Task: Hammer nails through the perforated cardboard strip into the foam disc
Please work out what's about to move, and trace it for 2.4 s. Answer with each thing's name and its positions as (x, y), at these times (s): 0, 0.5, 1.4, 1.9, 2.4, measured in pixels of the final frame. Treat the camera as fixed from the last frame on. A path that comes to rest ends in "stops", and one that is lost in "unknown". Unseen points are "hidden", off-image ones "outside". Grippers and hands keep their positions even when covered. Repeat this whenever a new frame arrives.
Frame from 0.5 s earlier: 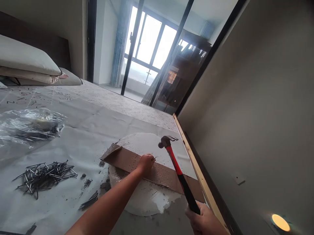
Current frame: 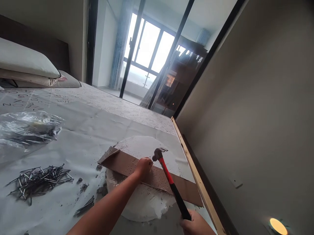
red and black claw hammer: (171, 182) (173, 181) (176, 179) (178, 176) (173, 181)

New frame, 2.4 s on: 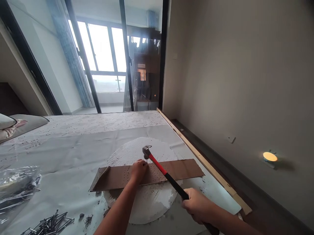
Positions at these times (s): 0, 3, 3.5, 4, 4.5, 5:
red and black claw hammer: (165, 174) hidden hidden (174, 174) (173, 162) (170, 169)

